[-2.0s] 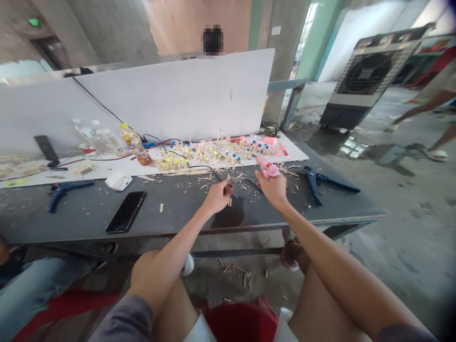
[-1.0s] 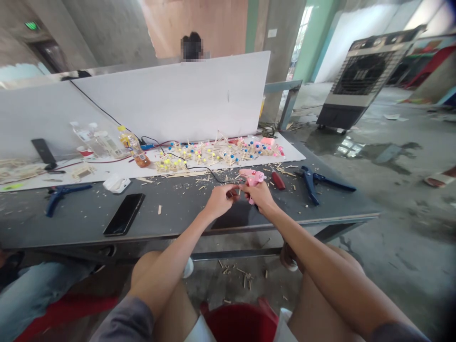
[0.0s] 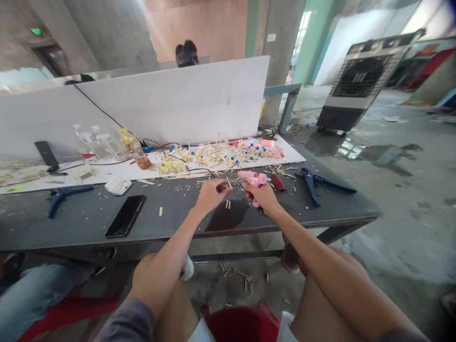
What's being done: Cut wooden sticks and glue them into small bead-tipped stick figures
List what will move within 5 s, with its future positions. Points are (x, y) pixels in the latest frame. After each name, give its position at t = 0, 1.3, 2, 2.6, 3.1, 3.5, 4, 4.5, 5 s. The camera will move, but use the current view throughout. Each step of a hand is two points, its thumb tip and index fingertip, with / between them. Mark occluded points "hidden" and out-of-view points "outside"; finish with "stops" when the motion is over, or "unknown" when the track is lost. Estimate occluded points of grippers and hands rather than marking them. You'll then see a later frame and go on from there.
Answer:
left hand: (233, 190)/(230, 183) (229, 186)/(227, 179) (230, 186)/(228, 179) (231, 185)/(227, 179) (229, 184)/(226, 179) (229, 184)/(226, 178) stops
right hand: (243, 184)/(245, 189) (242, 189)/(247, 194) (243, 191)/(248, 195) (243, 191)/(248, 194) (243, 192)/(248, 194) stops

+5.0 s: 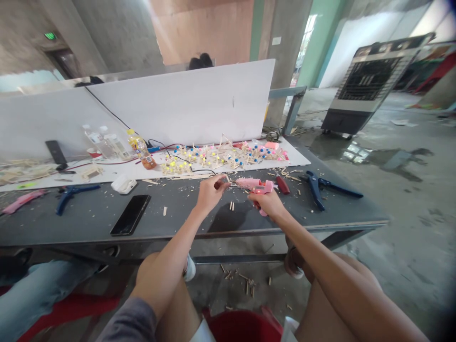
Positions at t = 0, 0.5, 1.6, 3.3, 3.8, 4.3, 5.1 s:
pink hot glue gun: (257, 185) (257, 186) (267, 180) stops
short wooden stick: (233, 206) (233, 206) (233, 206) (233, 206) (233, 206) (233, 206) (239, 190)
right hand: (249, 197)/(253, 199) (250, 198)/(254, 200) (268, 179)/(265, 185) unknown

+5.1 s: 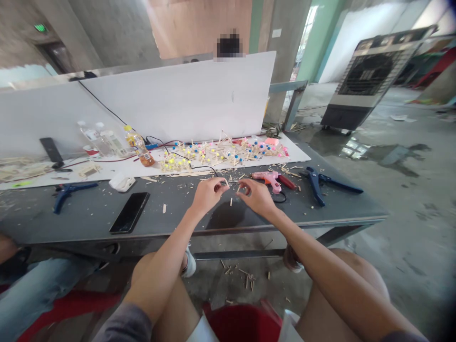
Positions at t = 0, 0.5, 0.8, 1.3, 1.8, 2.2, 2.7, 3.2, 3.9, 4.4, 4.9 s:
short wooden stick: (227, 183) (235, 189) stops
left hand: (228, 187)/(227, 182) (234, 194)/(235, 188) stops

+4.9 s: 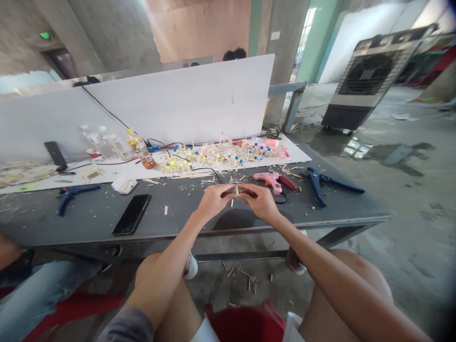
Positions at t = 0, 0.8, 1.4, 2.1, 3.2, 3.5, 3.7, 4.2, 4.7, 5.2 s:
short wooden stick: (237, 190) (237, 190) (235, 191) (237, 190) hidden hidden hidden hidden hidden (227, 200)
short wooden stick: (237, 190) (237, 190) (237, 191) (238, 190) hidden hidden hidden hidden hidden (228, 200)
short wooden stick: (232, 202) (232, 202) (232, 202) (232, 202) (238, 209) (238, 210) stops
left hand: (237, 194)/(237, 187) (237, 194)/(238, 186) (236, 195)/(238, 189) (237, 196)/(238, 186) (235, 213)/(232, 211) (232, 212)/(232, 213) (231, 211)/(232, 213) (230, 211)/(231, 215) (228, 211)/(233, 212) (226, 211)/(231, 214)
right hand: (240, 194)/(235, 188) (239, 194)/(236, 186) (239, 195)/(234, 188) (240, 194)/(237, 188) (243, 211)/(236, 206) (242, 212)/(237, 209) (241, 211)/(237, 210) stops

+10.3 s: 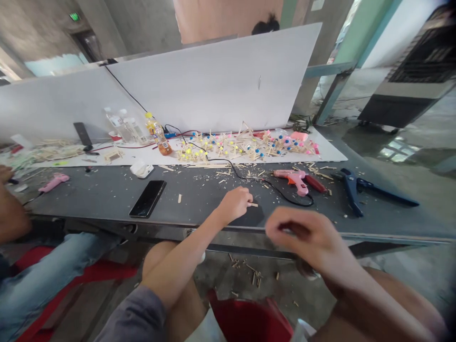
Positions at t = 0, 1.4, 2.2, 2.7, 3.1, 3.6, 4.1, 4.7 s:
left hand: (249, 203)/(251, 207) (246, 203)/(249, 206) (246, 203)/(254, 204) (250, 194)/(245, 200) (244, 202)/(249, 206) (246, 189)/(243, 195) (246, 203)/(250, 206) (247, 204)/(248, 206)

